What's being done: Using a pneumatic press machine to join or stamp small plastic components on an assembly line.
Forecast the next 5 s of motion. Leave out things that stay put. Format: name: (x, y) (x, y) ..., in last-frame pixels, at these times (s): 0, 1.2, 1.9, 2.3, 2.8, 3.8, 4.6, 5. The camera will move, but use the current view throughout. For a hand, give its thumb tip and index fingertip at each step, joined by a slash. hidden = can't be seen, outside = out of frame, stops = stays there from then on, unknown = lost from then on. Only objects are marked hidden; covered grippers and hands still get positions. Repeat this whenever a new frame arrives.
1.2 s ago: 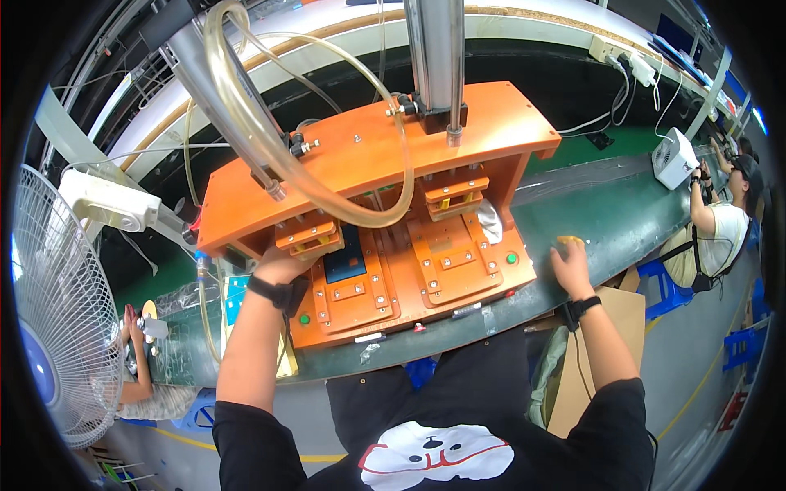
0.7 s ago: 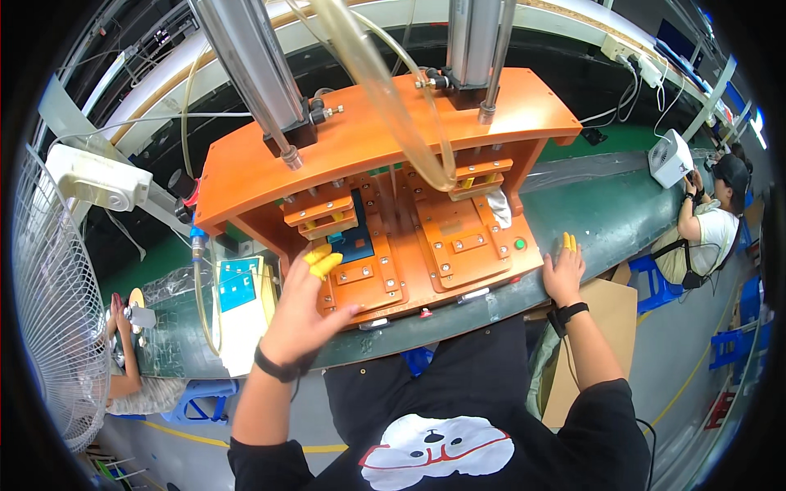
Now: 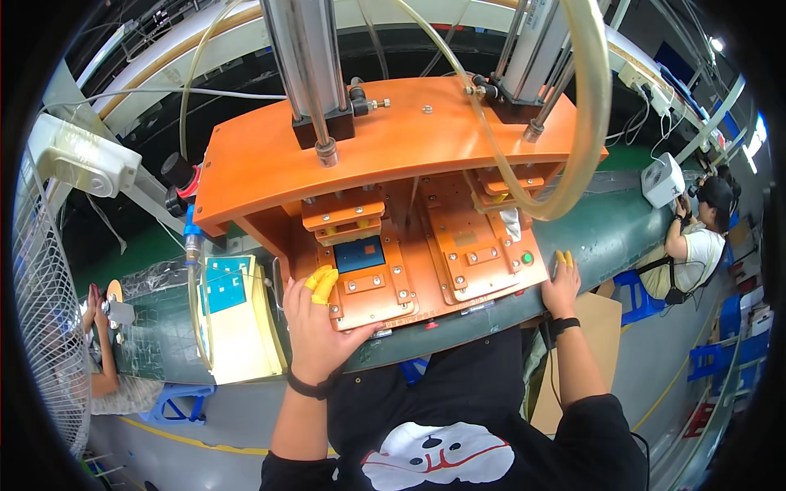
black plastic frame: (602, 156) (602, 156) (602, 156) (602, 156) (570, 175) (363, 288) (352, 244) (361, 250)
yellow backing sheet: (236, 329) (236, 329) (236, 329) (236, 329) (236, 329) (236, 329) (234, 334) (252, 347)
blue adhesive film with cutouts: (225, 292) (225, 292) (225, 292) (225, 292) (225, 292) (225, 292) (235, 309) (248, 320)
left hand: (373, 325)/(333, 275) (367, 324)/(331, 277) (350, 324)/(323, 276) (330, 332)/(299, 285) (366, 325)/(321, 275) (279, 369)/(259, 348) (244, 374)/(240, 369) (267, 397)/(260, 393)
right hand: (545, 271)/(560, 256) (543, 270)/(559, 257) (540, 270)/(554, 260) (539, 232)/(545, 232) (541, 164)/(537, 160) (394, 370)/(386, 366) (366, 326)/(357, 283) (313, 359)/(308, 321)

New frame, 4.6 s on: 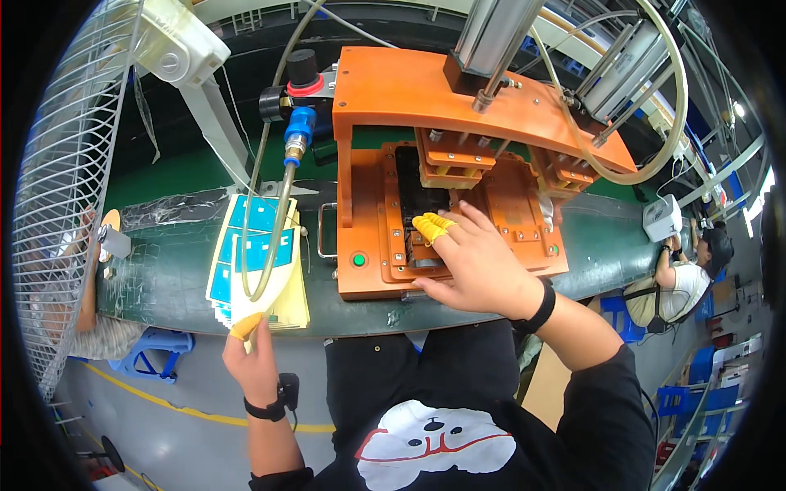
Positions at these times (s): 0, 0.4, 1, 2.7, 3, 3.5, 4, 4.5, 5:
black plastic frame: (421, 200) (429, 208) (429, 208) (429, 208) (429, 208) (446, 205) (597, 277) (563, 201) hidden
yellow backing sheet: (259, 277) (279, 294) (330, 347) hidden hidden hidden hidden hidden hidden
blue adhesive film with cutouts: (264, 250) (280, 264) (303, 323) hidden (418, 319) (409, 331) (395, 248) (388, 198) (367, 206)
blue adhesive film with cutouts: hidden hidden hidden hidden hidden hidden (587, 267) (557, 195) hidden
left hand: (262, 324)/(257, 317) (284, 352)/(276, 347) (387, 386)/(366, 360) (409, 354)/(408, 341) (393, 338)/(398, 324) (389, 327)/(400, 302) (398, 207)/(403, 180) (379, 161)/(379, 145) (338, 151)/(357, 143)
right hand: (425, 280)/(427, 236) (352, 312)/(356, 270) (348, 334)/(340, 323) (507, 394)/(499, 396) (536, 298)/(534, 282) (480, 262)/(483, 252) (626, 308)/(619, 301) (577, 218)/(568, 217) (555, 232)/(549, 232)

